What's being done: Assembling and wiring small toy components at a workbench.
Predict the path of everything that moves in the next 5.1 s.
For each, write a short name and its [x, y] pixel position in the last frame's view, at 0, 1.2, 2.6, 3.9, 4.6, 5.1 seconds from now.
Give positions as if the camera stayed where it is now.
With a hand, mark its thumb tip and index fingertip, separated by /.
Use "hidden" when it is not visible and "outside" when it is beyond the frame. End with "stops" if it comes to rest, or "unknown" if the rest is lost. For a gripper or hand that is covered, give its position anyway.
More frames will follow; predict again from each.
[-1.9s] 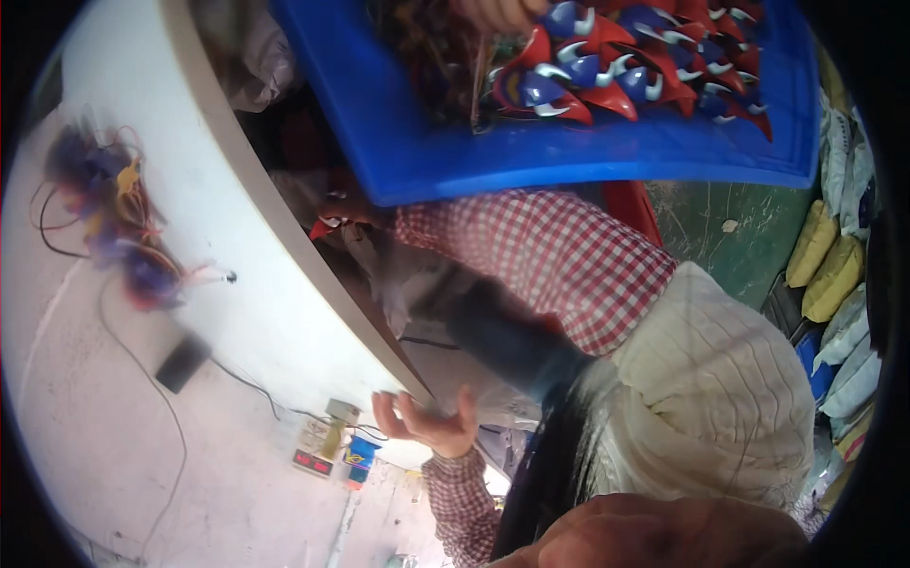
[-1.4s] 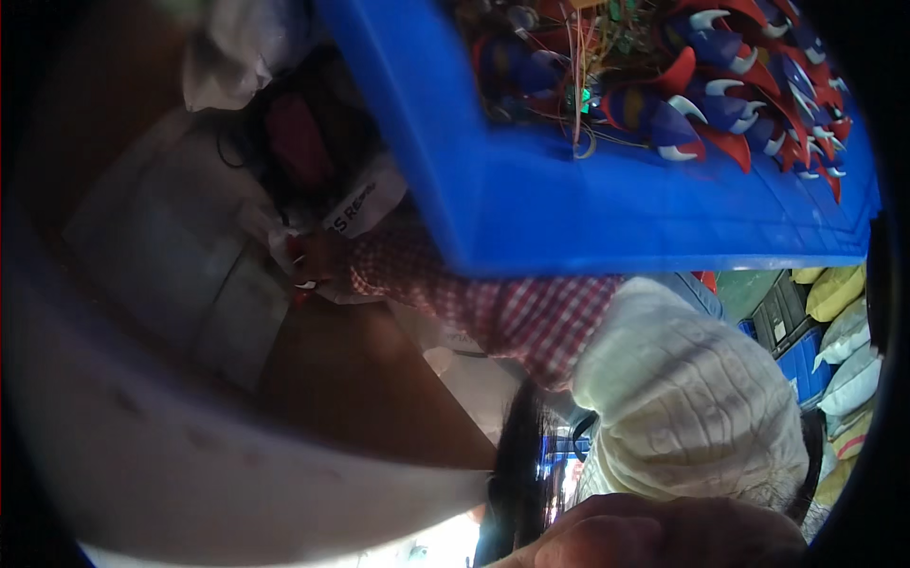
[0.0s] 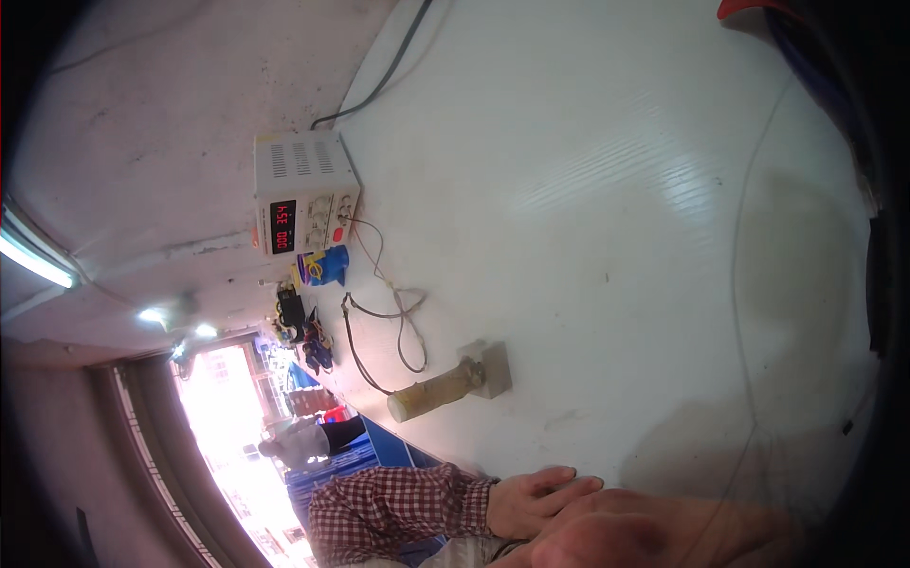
purple horned toy head with red collar: hidden hidden hidden [635, 110] [647, 62] [563, 90]
round blue toy base: hidden hidden hidden hidden [714, 114] [697, 56]
left hand: [569, 505]/[592, 507] [580, 512]/[610, 519] [454, 368]/[443, 355] [648, 179]/[623, 141] [694, 100]/[643, 92] [603, 129]/[570, 87]
right hand: [514, 275]/[522, 265] [568, 245]/[578, 248] [554, 390]/[554, 381] [700, 71]/[721, 46] [717, 70]/[719, 15] [711, 57]/[699, 20]

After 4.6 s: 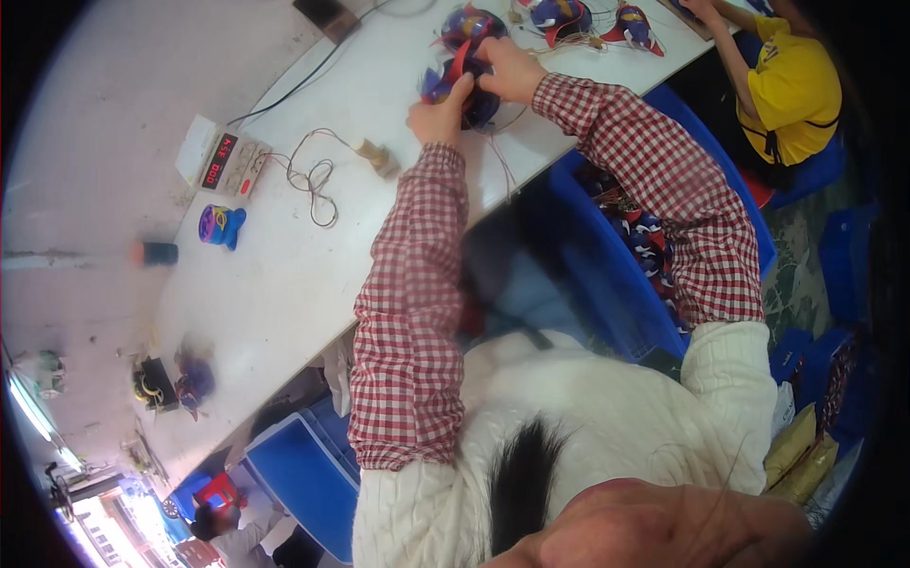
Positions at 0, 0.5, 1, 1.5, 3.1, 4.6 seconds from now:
purple horned toy head with red collar: [444, 82] [411, 91] [246, 298] [254, 285] [267, 298] [267, 298]
round blue toy base: [478, 97] [468, 74] [400, 175] [399, 204] [378, 228] [387, 215]
wooden-handled power test block: [377, 156] [377, 156] [377, 156] [377, 156] [369, 160] [367, 222]
green circuit board with wire harness: hidden hidden [302, 304] [303, 328] stops
left hand: [469, 87]/[439, 103] [434, 98]/[407, 98] [256, 294]/[237, 282] [279, 278]/[253, 287] [344, 241]/[337, 228] [359, 241]/[348, 230]
right hand: [478, 76]/[480, 52] [475, 70]/[470, 58] [418, 159]/[410, 143] [383, 180]/[375, 175] [368, 146]/[370, 143] [378, 226]/[366, 216]

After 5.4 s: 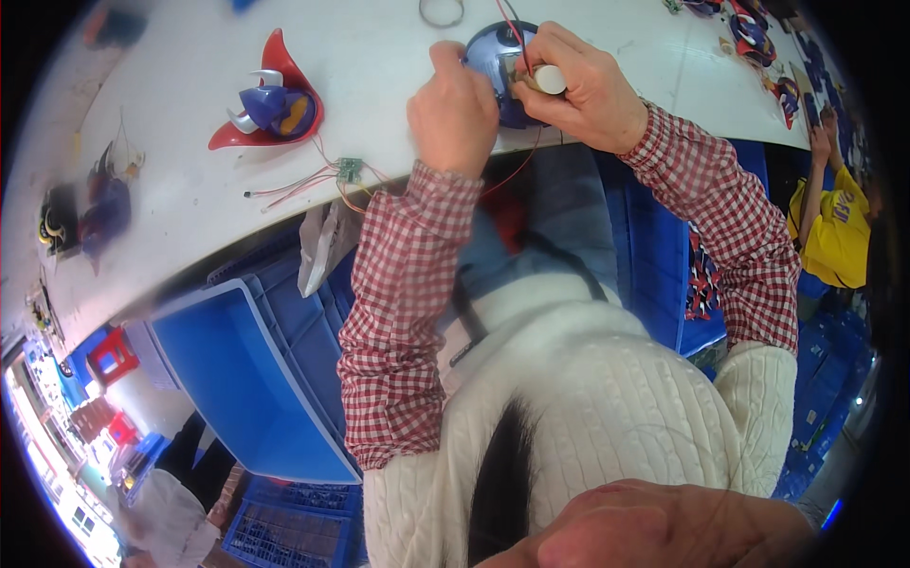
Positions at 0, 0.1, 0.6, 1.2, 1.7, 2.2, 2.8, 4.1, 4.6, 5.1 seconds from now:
round blue toy base: [508, 74] [505, 70] [518, 80] [542, 23] stops
wooden-handled power test block: [535, 77] [529, 82] [533, 70] [546, 13] stops
green circuit board with wire harness: [350, 169] [350, 169] [350, 169] [350, 169] [341, 151] [334, 134] [361, 126] [359, 144] [366, 144] [366, 144]
small green LED switch board on wires: [441, 217] [441, 217] [441, 217] [441, 217] [457, 145] [463, 141] [481, 84] [458, 190] [420, 235] [433, 237]
left hand: [473, 79]/[458, 59] [472, 78]/[458, 58] [482, 88]/[470, 66] [341, 170]/[337, 143] [342, 147]/[344, 139] [336, 127]/[338, 120] [365, 123]/[360, 120] [355, 143]/[350, 128] [395, 235]/[398, 231] [404, 233]/[409, 224]
right hand: [525, 91]/[529, 76] [524, 94]/[527, 80] [520, 74]/[522, 57] [530, 237]/[522, 214] [476, 147]/[464, 122] [462, 145]/[455, 130] [479, 96]/[495, 87] [474, 214]/[464, 191] [427, 256]/[413, 227] [441, 232]/[426, 244]

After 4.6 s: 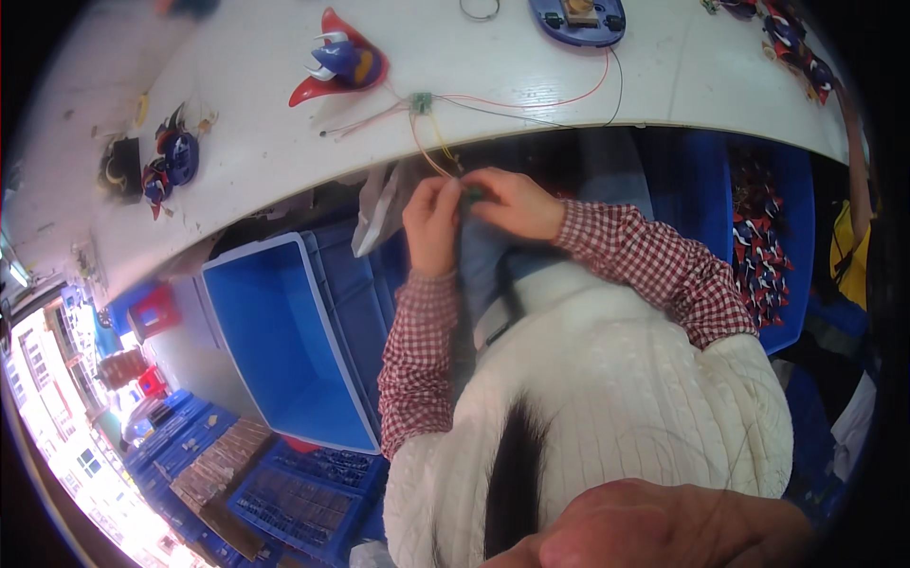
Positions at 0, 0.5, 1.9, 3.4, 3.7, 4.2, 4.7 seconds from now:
small green LED switch board on wires: [472, 193] [484, 193] [448, 218] [481, 208] [482, 208] [477, 214] [484, 197]
left hand: [449, 189]/[452, 186] [458, 185]/[462, 178] [439, 212]/[439, 201] [432, 171]/[425, 150] [429, 113]/[433, 84] [421, 127]/[420, 96] [481, 209]/[479, 197]
right hand: [477, 211]/[467, 184] [491, 186]/[476, 197] [489, 184]/[484, 153] [493, 206]/[486, 201] [495, 207]/[489, 203] [492, 207]/[486, 206] [505, 196]/[490, 192]

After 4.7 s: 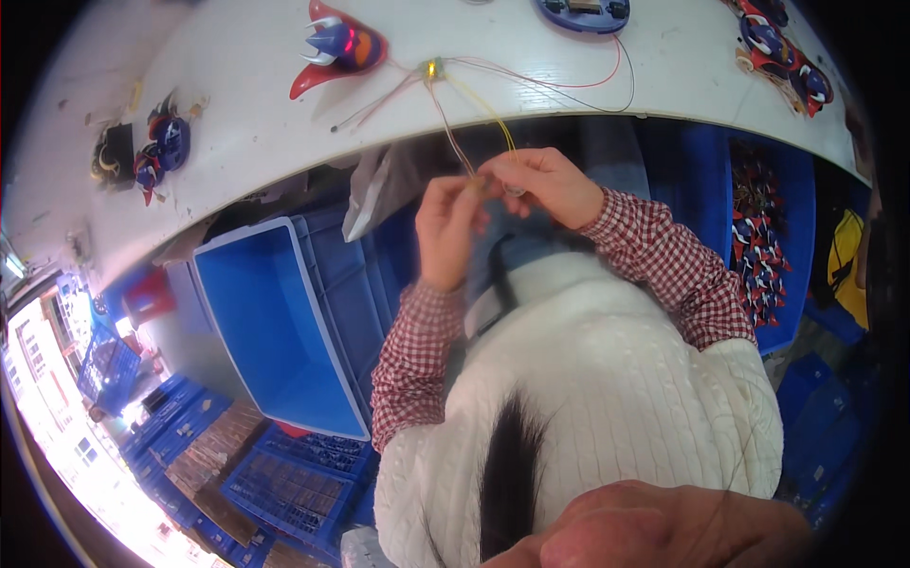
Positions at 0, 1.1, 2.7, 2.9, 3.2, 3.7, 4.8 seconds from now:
wooden-handled power test block: [584, 3] [584, 3] [584, 3] [584, 3] [584, 3] [584, 3] outside
small green LED switch board on wires: [479, 182] [482, 177] [486, 174] [485, 175] [484, 176] [454, 169] hidden
left hand: [475, 194]/[473, 182] [476, 179]/[477, 176] [475, 174]/[476, 174] unknown
right hand: [499, 182]/[485, 178] [500, 187]/[496, 175] [499, 184]/[490, 174] [499, 185]/[490, 174] [497, 185]/[489, 176] [498, 178]/[494, 162] outside

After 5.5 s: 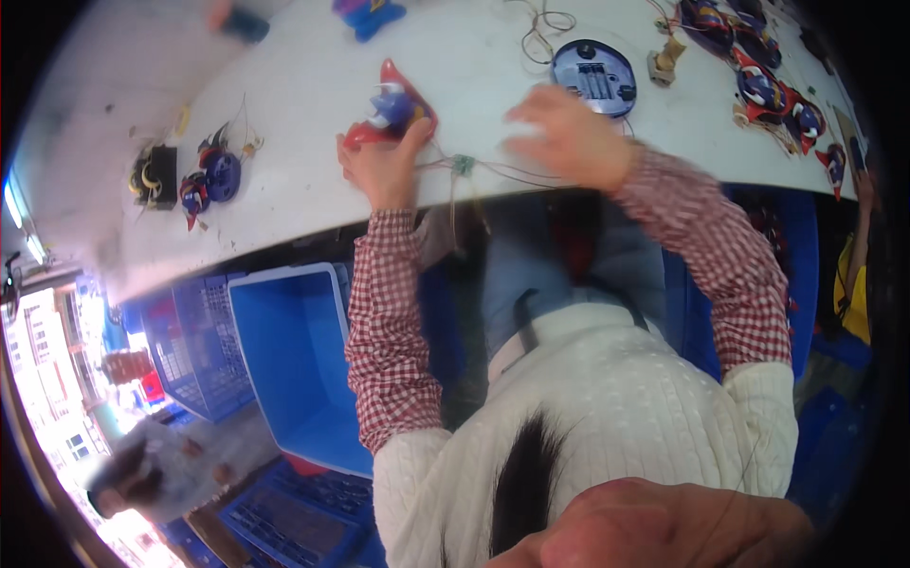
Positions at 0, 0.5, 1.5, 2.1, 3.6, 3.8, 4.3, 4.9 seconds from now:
purple horned toy head with red collar: [394, 111] [408, 95] [542, 66] [234, 168] hidden hidden hidden hidden
round blue toy base: [594, 78] [594, 78] [590, 84] [268, 170] hidden hidden hidden hidden
green circuit board with wire harness: [462, 165] [483, 146] hidden hidden hidden hidden hidden hidden
small green LED switch board on wires: hidden hidden [566, 172] [301, 195] hidden hidden hidden hidden
purple toy head with black collar: hidden hidden hidden hidden [707, 14] [693, 13] outside hidden
round blue toy base: hidden hidden hidden hidden [709, 34] [709, 34] [686, 21] hidden
left hand: [418, 124]/[376, 127] [426, 109]/[411, 99] [565, 100]/[542, 64] [251, 164]/[247, 166] [722, 28]/outside [716, 32]/outside outside unknown
right hand: [528, 132]/[522, 105] [487, 156]/[488, 145] [584, 47]/[578, 24] [502, 127]/[496, 108] [756, 60]/[757, 56] [731, 38]/[729, 42] [706, 12]/[710, 17] unknown

